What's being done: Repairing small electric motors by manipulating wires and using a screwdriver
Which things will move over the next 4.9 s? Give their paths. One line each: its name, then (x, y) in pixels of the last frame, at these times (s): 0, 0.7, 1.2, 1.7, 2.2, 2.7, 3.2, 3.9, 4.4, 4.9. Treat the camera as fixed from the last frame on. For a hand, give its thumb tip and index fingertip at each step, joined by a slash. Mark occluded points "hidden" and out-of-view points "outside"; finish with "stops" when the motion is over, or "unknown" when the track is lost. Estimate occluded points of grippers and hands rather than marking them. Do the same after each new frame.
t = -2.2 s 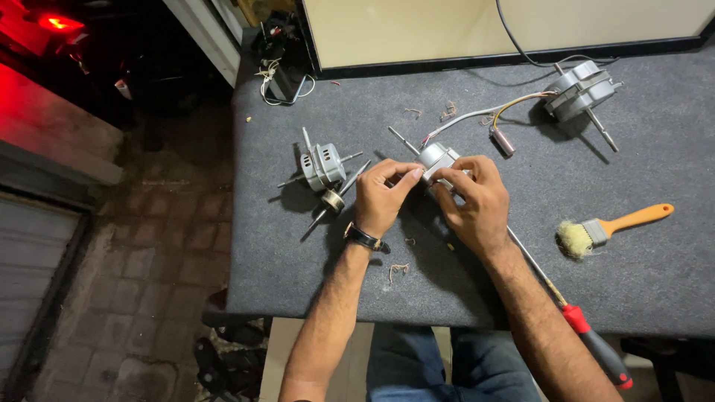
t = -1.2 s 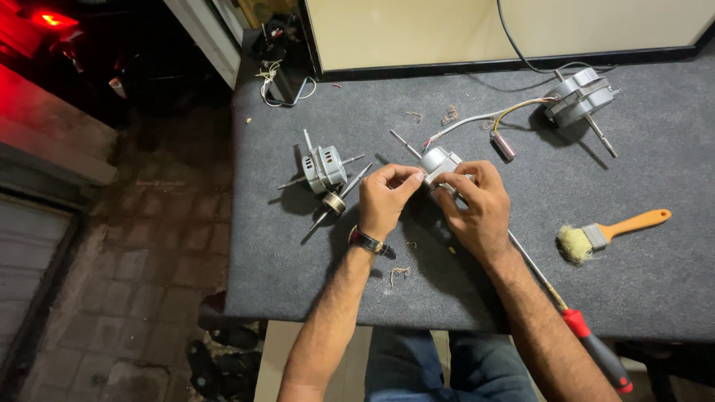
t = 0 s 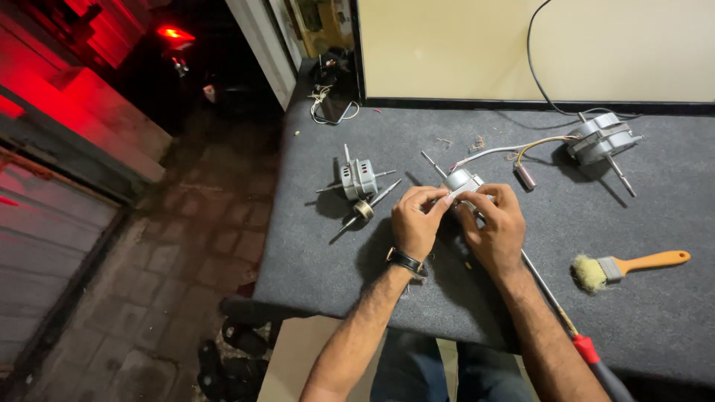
long screwdriver with red and black handle: (561, 313) (561, 313) (561, 313) (561, 313) (612, 337) (577, 353) (561, 339) (560, 344) (552, 345) (550, 345)
right hand: (461, 204)/(460, 198) (462, 205)/(464, 199) (462, 206)/(461, 197) (559, 350)/(584, 313) outside outside outside/(602, 395) outside/(611, 401) outside outside

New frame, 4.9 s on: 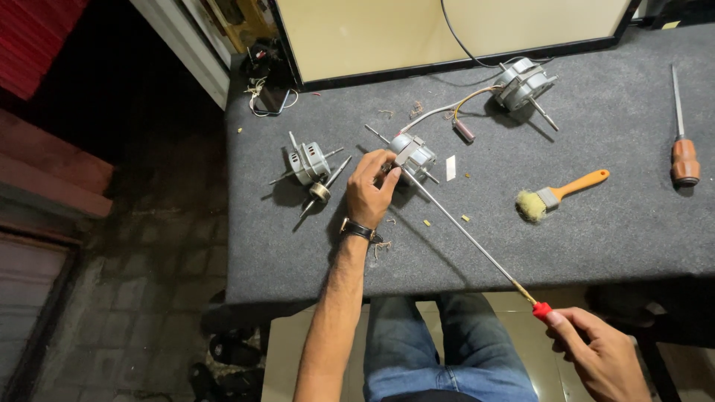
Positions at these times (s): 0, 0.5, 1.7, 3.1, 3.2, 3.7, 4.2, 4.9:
long screwdriver with red and black handle: (507, 275) (505, 278) (501, 281) (499, 257) (498, 256) (503, 249) stops
left hand: (397, 167)/(396, 160) (398, 168)/(397, 159) (377, 180)/(394, 151) (384, 185)/(395, 153) stops
right hand: (553, 317)/(542, 325) (520, 326)/(539, 300) (524, 299)/(517, 316) (500, 266)/(508, 268) (501, 266)/(508, 269) (481, 252)/(501, 239) (485, 240)/(491, 243) (477, 232)/(489, 240)

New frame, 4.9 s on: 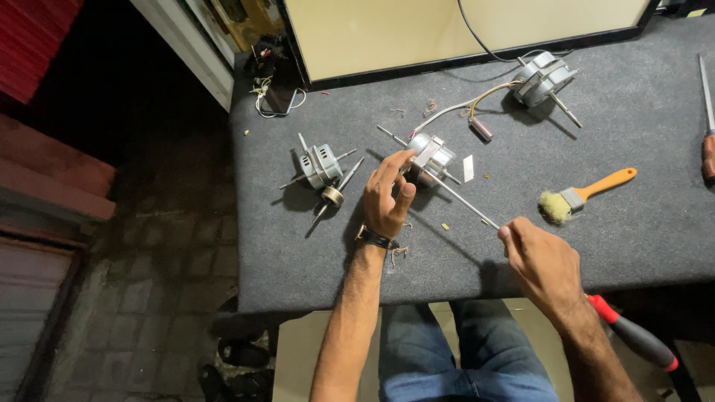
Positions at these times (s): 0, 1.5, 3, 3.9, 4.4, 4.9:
long screwdriver with red and black handle: (535, 255) (522, 248) (507, 241) stops
silver electric motor: (430, 157) (422, 156) (409, 144) (405, 146) (400, 144) (399, 145)
left hand: (408, 189)/(415, 154) (407, 189)/(413, 156) (387, 170)/(402, 142) (380, 168)/(394, 142) (377, 169)/(393, 143) (373, 168)/(395, 146)
right hand: (503, 235)/(516, 242) (487, 222)/(491, 232) (469, 216)/(472, 222) (472, 217)/(473, 223) (470, 211)/(470, 218) (469, 211)/(470, 216)

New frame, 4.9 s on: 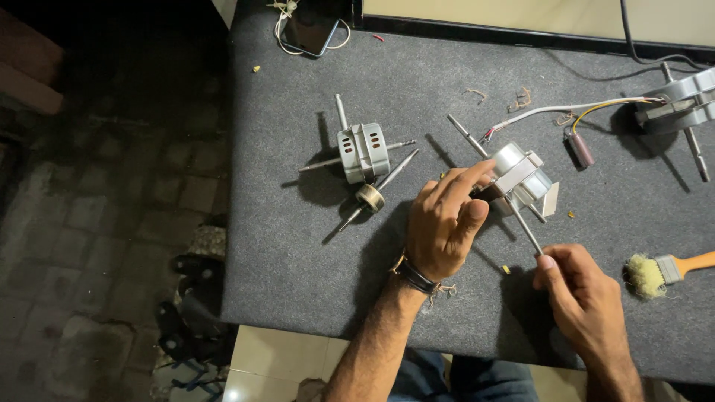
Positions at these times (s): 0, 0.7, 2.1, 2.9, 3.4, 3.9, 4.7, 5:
long screwdriver with red and black handle: (584, 315) (632, 317) (601, 316) (607, 321) (608, 319) (608, 316) (620, 298) (625, 296)
left hand: (478, 212)/(494, 166) (490, 223)/(500, 179) (486, 232)/(494, 187) (493, 238)/(497, 189) (500, 242)/(501, 192) (508, 250)/(502, 190) (509, 251)/(505, 190) (501, 215)/(503, 188)
right hand: (545, 261)/(540, 264) (570, 255)/(570, 257) (534, 241)/(536, 256) (528, 235)/(534, 246) (533, 235)/(531, 252) (525, 224)/(522, 243) (523, 216)/(527, 221) (526, 212)/(528, 224)

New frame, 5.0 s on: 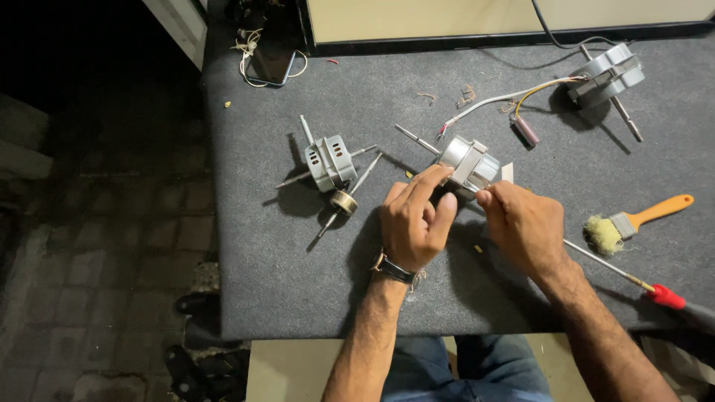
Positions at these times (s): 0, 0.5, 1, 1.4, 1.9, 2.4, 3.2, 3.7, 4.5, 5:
long screwdriver with red and black handle: (583, 252) (587, 260) (603, 275) (613, 298) (599, 324) (600, 326) hidden hidden hidden hidden
small metal bolt: hidden hidden (453, 233) (453, 233) hidden hidden hidden hidden hidden (469, 196)
left hand: (453, 196)/(452, 172) (446, 183)/(451, 168) (443, 188)/(448, 172) (426, 185)/(424, 165) (427, 181)/(418, 162) (428, 182)/(419, 164) (430, 181)/(424, 162) (441, 180)/(440, 168) (442, 184)/(447, 172) (444, 181)/(442, 170)
right hand: (485, 193)/(491, 204) (480, 203)/(486, 201) (501, 214)/(502, 213) (480, 239)/(486, 234) (436, 228)/(442, 226) (443, 227)/(448, 227) (465, 184)/(470, 188) (466, 186)/(470, 186) (464, 184)/(466, 186) (461, 192)/(466, 191)

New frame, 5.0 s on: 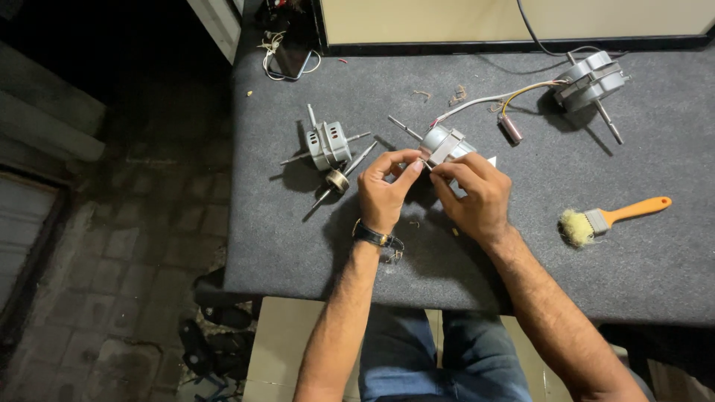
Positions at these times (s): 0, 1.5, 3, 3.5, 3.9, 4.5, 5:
left hand: (421, 162)/(419, 151) (423, 164)/(422, 154) (420, 167)/(420, 158) (417, 165)/(417, 158) (417, 168)/(416, 160) (424, 173)/(421, 164) (426, 172)/(424, 166)

